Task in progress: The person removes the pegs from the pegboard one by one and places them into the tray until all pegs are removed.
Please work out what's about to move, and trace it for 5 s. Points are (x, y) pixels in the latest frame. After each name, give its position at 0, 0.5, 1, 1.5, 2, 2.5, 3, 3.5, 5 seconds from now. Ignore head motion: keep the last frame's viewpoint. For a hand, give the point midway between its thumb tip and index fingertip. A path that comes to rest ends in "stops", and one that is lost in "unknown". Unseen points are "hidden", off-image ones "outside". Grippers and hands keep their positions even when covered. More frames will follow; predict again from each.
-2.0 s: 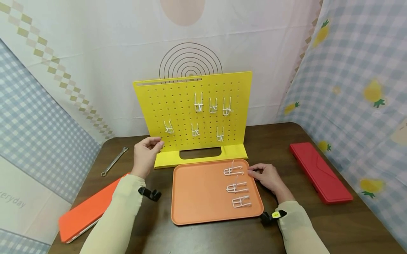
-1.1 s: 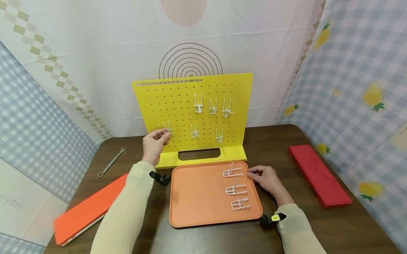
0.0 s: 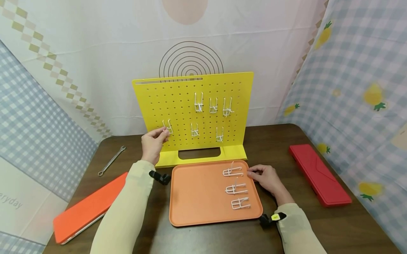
small white wire peg: (168, 128) (167, 128) (168, 133) (172, 143) (181, 155) (192, 163) (204, 184) (212, 196) (215, 204)
left hand: (169, 128) (168, 128) (169, 134) (173, 146) (181, 156) (191, 164) (205, 179) (214, 193) (220, 202)

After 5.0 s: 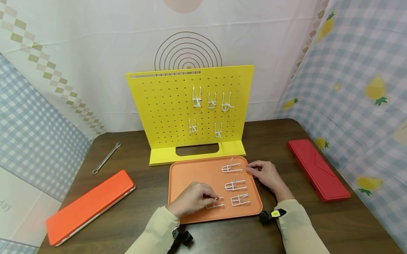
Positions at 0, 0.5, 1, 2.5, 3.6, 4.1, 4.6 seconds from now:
left hand: (219, 200) (219, 202) (219, 202) (219, 202) (219, 200) (209, 171) (195, 119)

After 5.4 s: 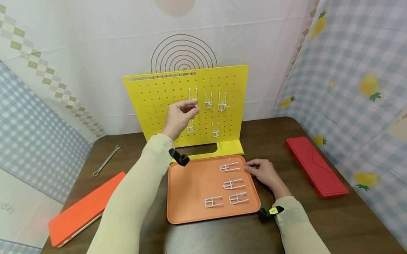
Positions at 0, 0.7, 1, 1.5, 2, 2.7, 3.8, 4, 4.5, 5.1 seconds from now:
white wire peg: (193, 99) (193, 98) (193, 97) (194, 95) (191, 106) (187, 142) (207, 187) stops
left hand: (200, 106) (200, 105) (200, 105) (199, 105) (191, 113) (180, 143) (209, 178) stops

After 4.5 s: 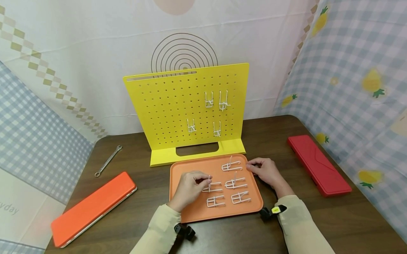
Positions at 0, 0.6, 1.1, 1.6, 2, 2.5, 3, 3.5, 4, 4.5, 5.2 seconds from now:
left hand: (213, 178) (212, 179) (212, 179) (212, 179) (212, 179) (212, 180) (212, 180) (202, 172) (183, 169) (169, 174) (174, 180)

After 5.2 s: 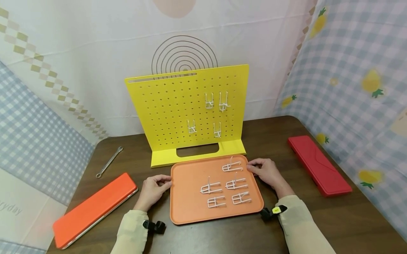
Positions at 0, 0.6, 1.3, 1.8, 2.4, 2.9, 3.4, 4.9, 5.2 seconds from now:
white wire peg: (223, 104) (223, 104) (223, 104) (223, 104) (223, 104) (223, 104) (223, 104) (225, 104) (226, 111)
right hand: (248, 165) (248, 165) (248, 164) (244, 146) (231, 111) (224, 107) (225, 107) (228, 106) (229, 112)

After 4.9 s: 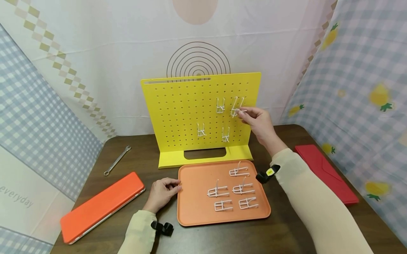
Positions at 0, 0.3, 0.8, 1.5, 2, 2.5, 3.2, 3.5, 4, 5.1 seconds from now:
white wire peg: (237, 109) (237, 116) (224, 150) (194, 204) (198, 212) (198, 210) stops
right hand: (240, 111) (241, 117) (232, 143) (199, 193) (197, 203) (197, 201) (199, 201) (200, 200) (199, 199) (230, 160)

